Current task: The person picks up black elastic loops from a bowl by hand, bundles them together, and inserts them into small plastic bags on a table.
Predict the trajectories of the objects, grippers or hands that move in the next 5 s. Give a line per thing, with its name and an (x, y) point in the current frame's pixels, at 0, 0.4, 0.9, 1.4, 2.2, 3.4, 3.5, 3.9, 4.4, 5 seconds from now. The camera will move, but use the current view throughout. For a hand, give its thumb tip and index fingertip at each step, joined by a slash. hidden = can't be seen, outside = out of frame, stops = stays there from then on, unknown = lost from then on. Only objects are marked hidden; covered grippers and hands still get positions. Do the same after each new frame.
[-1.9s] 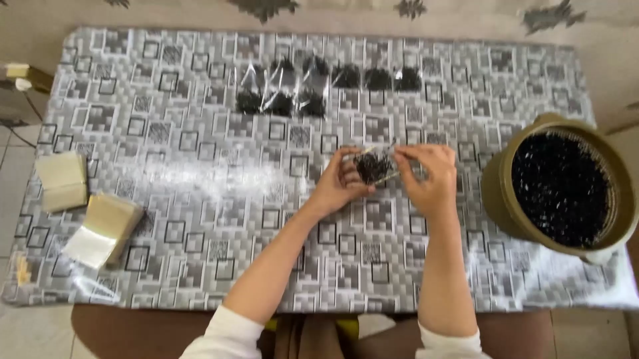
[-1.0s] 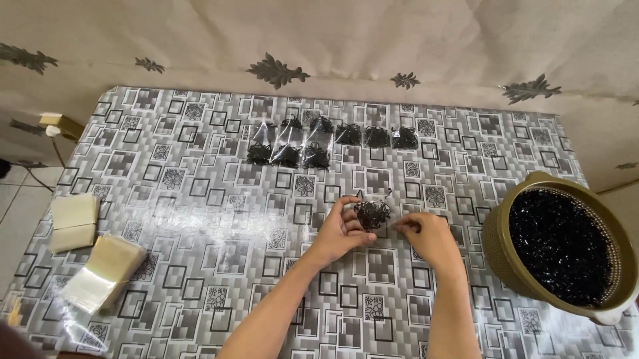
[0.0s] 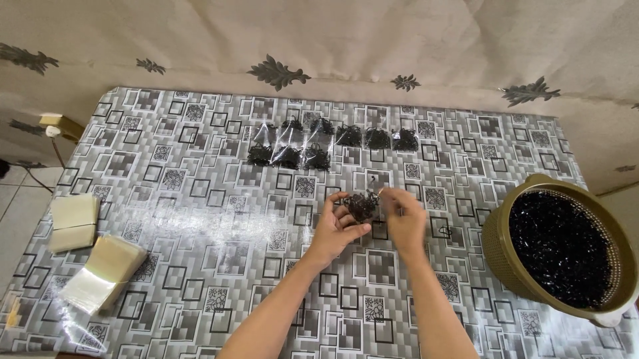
clear plastic bag filled with black loops: (361, 206) (369, 213) (373, 215) (371, 217) (369, 206) (375, 211) stops
left hand: (370, 230)/(347, 196) (375, 237)/(357, 200) (373, 239)/(359, 203) (377, 244)/(362, 203) (367, 212)/(362, 199) (365, 203)/(370, 197) (366, 205)/(371, 198) (366, 205)/(371, 197) (372, 216)/(371, 199) (372, 216)/(370, 194)
right hand: (382, 196)/(378, 193) (391, 196)/(394, 197) (409, 198)/(396, 194) (385, 207)/(387, 211) (382, 189)/(383, 190) (406, 191)/(387, 208) (402, 192)/(382, 210) (415, 190)/(383, 201) (423, 192)/(390, 205) (423, 192)/(388, 205)

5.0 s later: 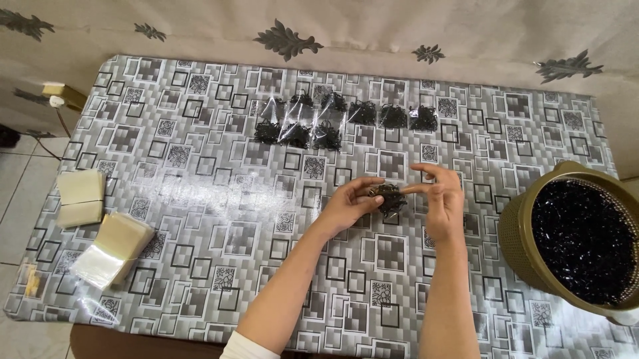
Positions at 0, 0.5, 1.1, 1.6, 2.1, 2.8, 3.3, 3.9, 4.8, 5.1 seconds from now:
clear plastic bag filled with black loops: (389, 198) (389, 201) (388, 193) (384, 204) (382, 203) (379, 198) (379, 201) stops
left hand: (383, 201)/(381, 178) (383, 203)/(383, 182) (380, 197)/(378, 180) (383, 194)/(384, 188) (380, 190)/(381, 184) (380, 188)/(378, 183) (379, 191)/(377, 188) (376, 183)/(380, 182) (378, 194)/(376, 194) (376, 189)/(376, 191)
right hand: (441, 181)/(401, 192) (439, 182)/(392, 188) (431, 176)/(399, 178) (397, 185)/(390, 199) (412, 178)/(398, 186) (378, 196)/(381, 180) (381, 192)/(380, 183) (388, 189)/(383, 182) (379, 199)/(381, 189) (385, 192)/(384, 183)

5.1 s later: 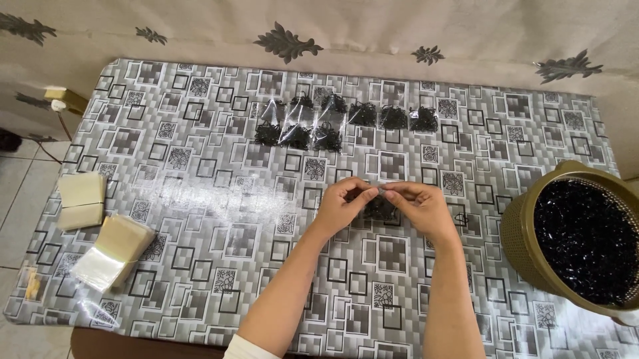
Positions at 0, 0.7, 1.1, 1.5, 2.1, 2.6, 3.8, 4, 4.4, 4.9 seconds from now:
clear plastic bag filled with black loops: (379, 204) (381, 202) (378, 201) (376, 199) (375, 185) (373, 178) (370, 159) (367, 148) (360, 142) (360, 142)
left hand: (376, 190)/(377, 192) (370, 197)/(375, 200) (365, 191)/(371, 196) (365, 184)/(366, 171) (367, 187)/(350, 158) (358, 187)/(363, 177) (337, 177)/(340, 160) stops
right hand: (386, 193)/(384, 185) (395, 203)/(389, 197) (396, 205)/(385, 202) (388, 193)/(385, 172) (385, 187)/(402, 160) (384, 180)/(404, 153) (379, 172)/(382, 160) (377, 162)/(381, 151) (368, 157)/(372, 144) (368, 157)/(374, 145)

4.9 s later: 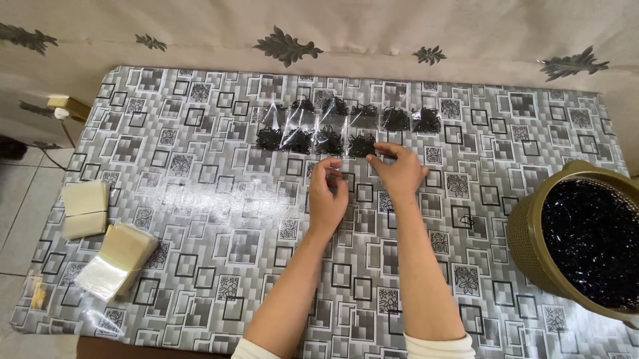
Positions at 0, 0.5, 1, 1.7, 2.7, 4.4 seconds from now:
left hand: (339, 181)/(340, 164) (338, 180)/(339, 163) (338, 182)/(339, 165) (334, 169)/(339, 164) (138, 302)/(96, 273) (76, 272)/(56, 314)
right hand: (370, 159)/(375, 147) (375, 161)/(380, 154) (370, 158)/(378, 147) (400, 183)/(406, 169) (402, 179)/(404, 172) (404, 181)/(405, 174)

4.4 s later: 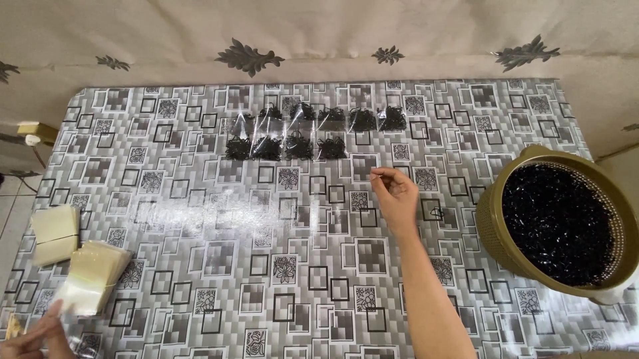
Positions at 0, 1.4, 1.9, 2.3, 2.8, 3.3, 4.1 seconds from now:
small clear plastic bag: (72, 302) (343, 191) (342, 192) (346, 192) (346, 192) (345, 193) (352, 187)
left hand: (52, 301)/(33, 346) (336, 186)/(330, 183) (335, 183)/(332, 187) (340, 189)/(337, 183) (339, 188)/(335, 186) (344, 194)/(339, 183) (343, 199)/(342, 182)
right hand: (371, 179)/(372, 172) (348, 187)/(352, 179) (346, 189)/(352, 176) (354, 182)/(361, 175) (352, 185)/(358, 179) (350, 187)/(345, 189) (358, 191)/(346, 198)

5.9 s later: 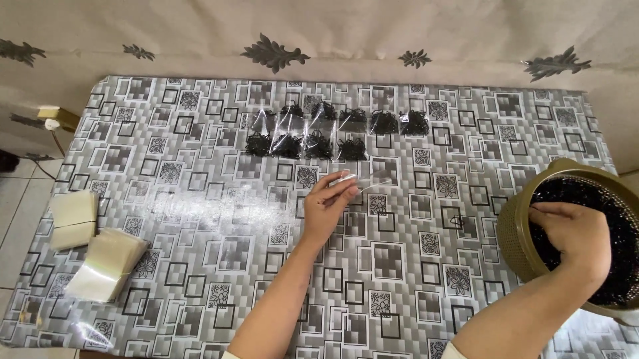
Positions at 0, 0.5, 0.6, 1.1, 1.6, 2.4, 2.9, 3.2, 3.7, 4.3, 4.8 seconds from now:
small bunch of black elastic loops: hidden hidden hidden hidden (555, 184) (385, 183) (386, 182) (385, 181) (382, 184) (377, 183) hidden
right hand: (530, 212)/(534, 210) (558, 207)/(563, 202) (564, 204)/(569, 199) (567, 207)/(573, 200) (553, 185)/(568, 174) (390, 186)/(383, 174) (393, 187)/(386, 177) (394, 188)/(385, 176) (376, 194)/(375, 174) (376, 189)/(373, 174) (551, 169)/(544, 152)

